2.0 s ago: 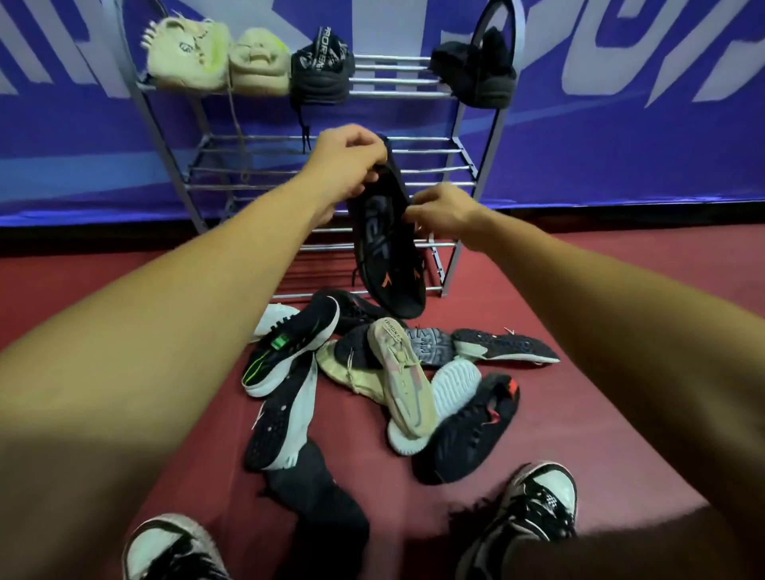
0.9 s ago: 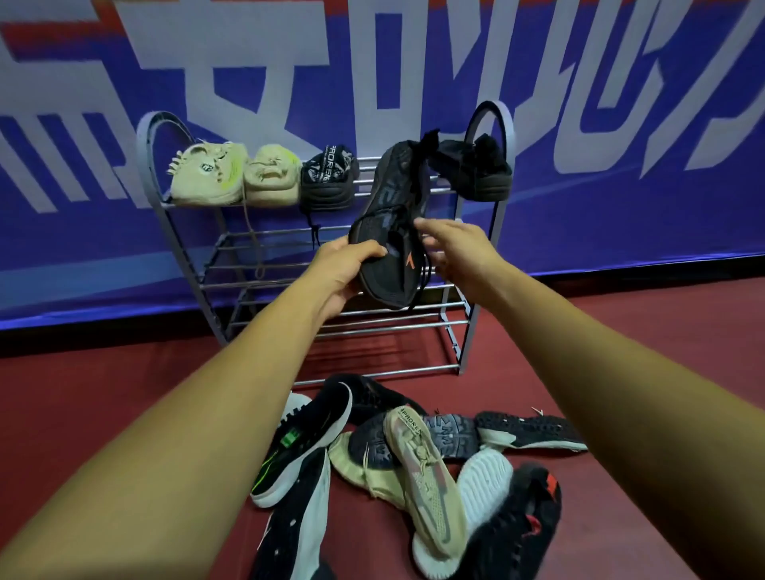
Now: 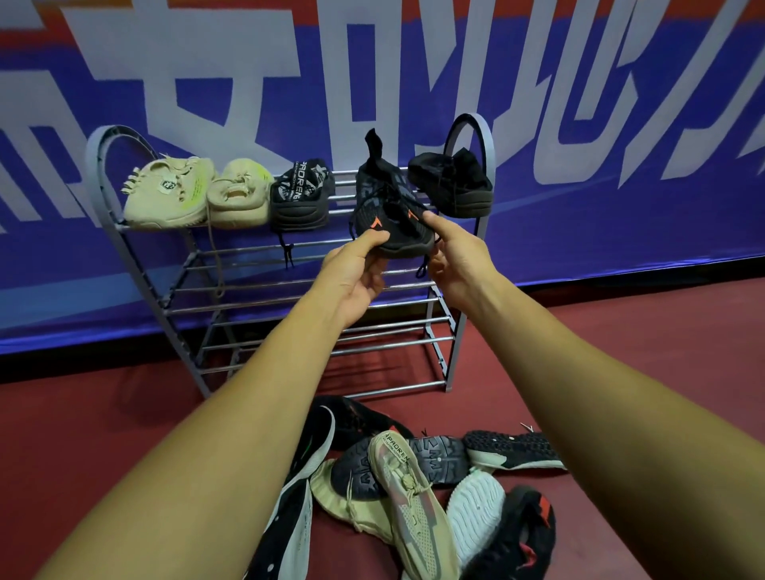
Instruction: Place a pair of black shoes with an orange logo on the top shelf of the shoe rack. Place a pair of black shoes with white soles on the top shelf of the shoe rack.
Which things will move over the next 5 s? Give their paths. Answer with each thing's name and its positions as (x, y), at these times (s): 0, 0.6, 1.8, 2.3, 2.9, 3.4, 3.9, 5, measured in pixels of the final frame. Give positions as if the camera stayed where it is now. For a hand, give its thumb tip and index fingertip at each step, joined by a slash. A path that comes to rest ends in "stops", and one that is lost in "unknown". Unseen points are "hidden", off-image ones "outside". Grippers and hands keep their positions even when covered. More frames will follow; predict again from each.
black shoe with orange logo: (390, 206) (405, 190) (389, 183) stops
black shoe with gray mesh pattern: outside outside outside outside outside outside outside (382, 414)
left hand: (391, 240)/(385, 241) (400, 209)/(396, 216) (324, 363)/(325, 358) (270, 514)/(270, 508) outside outside outside (396, 370)/(365, 368)
right hand: (423, 217)/(420, 226) (424, 214)/(421, 225) (339, 338)/(355, 348) (292, 511)/(323, 493) outside outside outside (353, 345)/(385, 324)

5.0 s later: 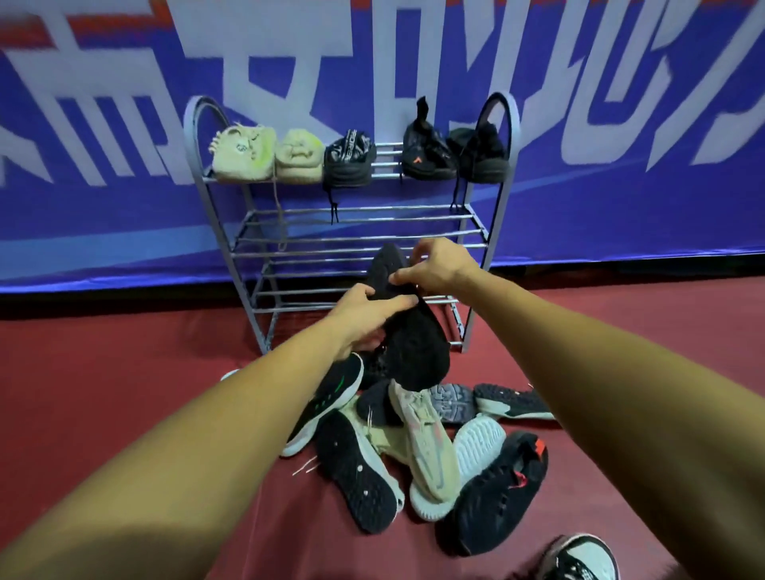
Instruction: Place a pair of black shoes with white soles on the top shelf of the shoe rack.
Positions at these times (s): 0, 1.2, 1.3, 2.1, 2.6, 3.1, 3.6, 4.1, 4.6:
black shoe with gray mesh pattern: (406, 323) (383, 208) (385, 209) (374, 203) (353, 175) (328, 153) (385, 138) (386, 153) (383, 145)
left hand: (419, 295)/(394, 297) (380, 187)/(384, 212) (377, 189)/(383, 211) (358, 178)/(386, 196) (362, 201)/(369, 205) (314, 150)/(321, 163) (399, 163)/(393, 163) (388, 164)/(389, 174) (385, 160)/(387, 169)
right hand: (386, 278)/(412, 266) (397, 203)/(412, 213) (400, 199)/(409, 207) (411, 176)/(411, 191) (393, 176)/(397, 187) (408, 182)/(400, 190) (403, 183)/(402, 183) (401, 177)/(397, 191) (395, 164)/(403, 179)

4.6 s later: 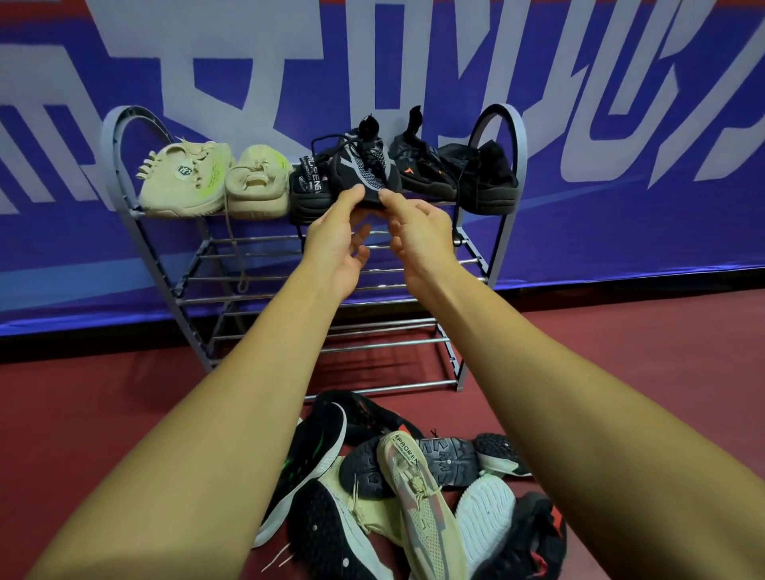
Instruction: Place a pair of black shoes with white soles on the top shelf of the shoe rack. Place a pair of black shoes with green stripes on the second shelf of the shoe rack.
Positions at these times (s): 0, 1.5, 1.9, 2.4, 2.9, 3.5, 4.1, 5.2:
black shoe with gray mesh pattern: (363, 167) (382, 179) (382, 179) hidden hidden hidden hidden hidden
black shoe with green stripes: (304, 464) (304, 464) (304, 464) (304, 464) (287, 459) (266, 446) (212, 372) (212, 287)
left hand: (367, 190)/(369, 200) (354, 314)/(353, 320) (322, 395)/(316, 394) (290, 442)/(286, 428) (293, 504)/(276, 462) (274, 493)/(260, 459) (219, 388)/(213, 377) (194, 308)/(193, 315)
right hand: (380, 194)/(391, 213) (377, 302)/(385, 305) (330, 376)/(343, 372) (316, 435)/(324, 418) (318, 466)/(308, 447) (304, 423)/(297, 417) (270, 338)/(270, 318) (225, 296)/(225, 305)

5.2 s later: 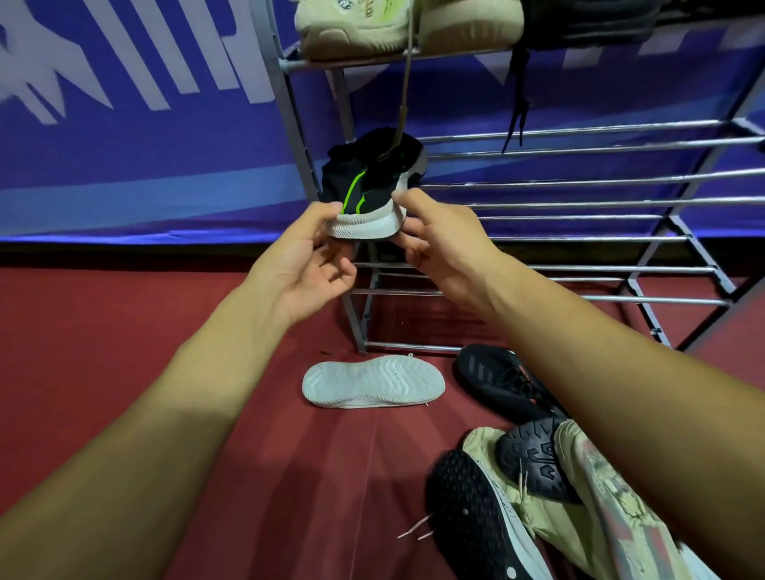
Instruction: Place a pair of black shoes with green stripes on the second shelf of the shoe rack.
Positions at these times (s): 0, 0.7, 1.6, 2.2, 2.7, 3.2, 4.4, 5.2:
black shoe with green stripes: (535, 457) (535, 457) (535, 457) (535, 457) (535, 457) (535, 457) (535, 457) (595, 457)
left hand: (351, 211)/(349, 221) (361, 223)/(367, 238) (671, 494)/(628, 447) (734, 501)/(705, 460) (764, 509)/(760, 463) outside/(759, 428) (540, 436)/(538, 411) (549, 444)/(542, 414)
right hand: (391, 197)/(387, 211) (397, 222)/(408, 233) (720, 493)/(733, 462) outside outside outside (656, 455)/(654, 436) (644, 450)/(630, 429)

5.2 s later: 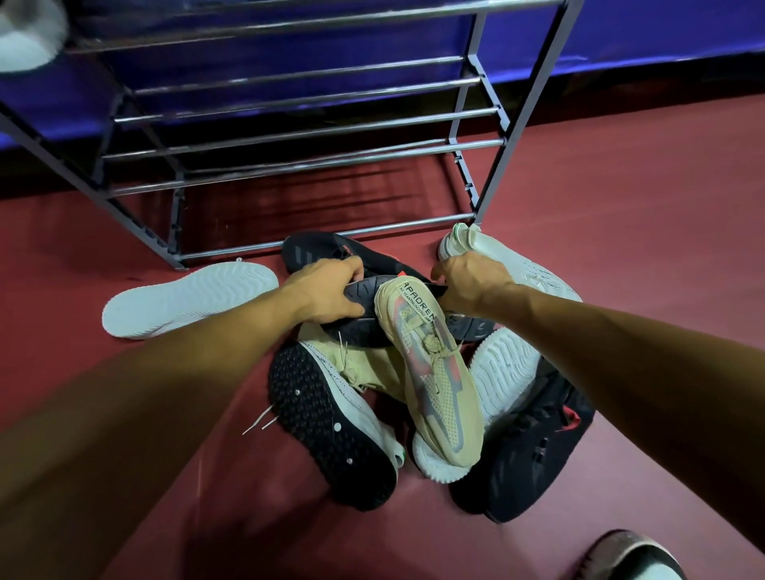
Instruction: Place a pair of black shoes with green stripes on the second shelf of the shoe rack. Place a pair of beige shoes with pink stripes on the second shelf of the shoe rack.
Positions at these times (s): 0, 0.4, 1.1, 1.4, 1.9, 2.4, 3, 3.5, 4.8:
black shoe with green stripes: (382, 311) (387, 302) (272, 226) (227, 177) (190, 169) (168, 71) (145, 23) outside outside
beige shoe with pink stripes: (432, 368) (432, 368) (432, 368) (432, 368) (432, 368) (432, 368) (432, 368) (432, 368) (411, 375)
left hand: (363, 311)/(356, 285) (364, 300)/(367, 269) (308, 192)/(317, 155) (228, 138)/(225, 67) (112, 155)/(76, 175) (124, 113)/(105, 145) (104, 63)/(104, 53) (93, 29)/(116, 52) (363, 323)/(339, 329)
right hand: (441, 294)/(435, 279) (433, 267)/(408, 245) (375, 207)/(384, 217) (258, 99)/(288, 177) (234, 147)/(255, 164) (213, 41)/(230, 69) (167, 3)/(171, 43) (176, 11)/(184, 26) (392, 345)/(419, 332)

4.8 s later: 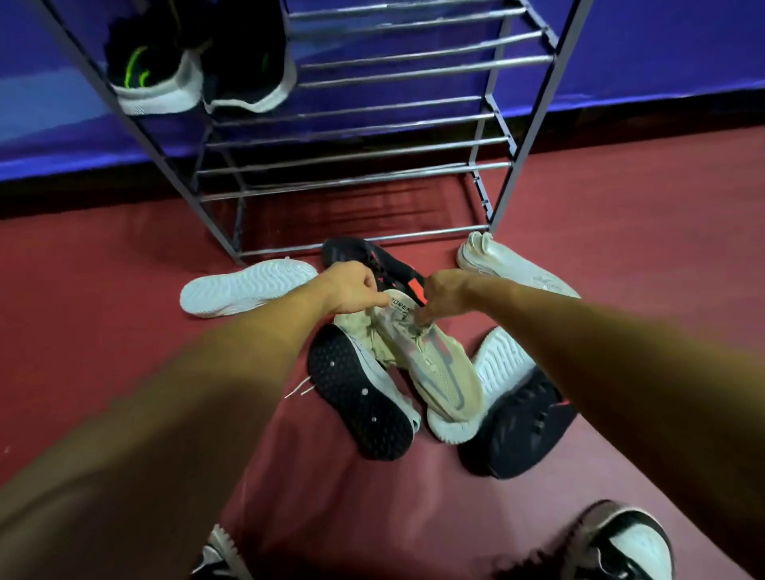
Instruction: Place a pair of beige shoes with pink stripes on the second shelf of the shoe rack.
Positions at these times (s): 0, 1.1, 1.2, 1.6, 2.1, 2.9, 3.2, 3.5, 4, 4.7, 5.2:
beige shoe with pink stripes: (428, 355) (416, 283) (412, 269) (390, 150) (372, 141) (333, 62) (325, 63) (330, 60) (324, 56) (323, 35) (326, 41)
left hand: (390, 300)/(371, 306) (374, 254)/(373, 263) (364, 241)/(363, 248) (346, 75)/(341, 94) (349, 124)/(322, 132) (287, 31)/(293, 83) (296, 73)/(295, 93) (309, 66)/(313, 86) (307, 83)/(320, 106) (314, 76)/(315, 80) (315, 117)/(325, 125)
right hand: (413, 322)/(436, 311) (424, 254)/(434, 262) (418, 240)/(434, 246) (392, 112)/(416, 131) (376, 111)/(397, 125) (348, 17)/(372, 49) (351, 31)/(369, 61) (352, 64)/(365, 77) (353, 75)/(360, 76) (351, 58)/(361, 65) (361, 73)/(362, 102)

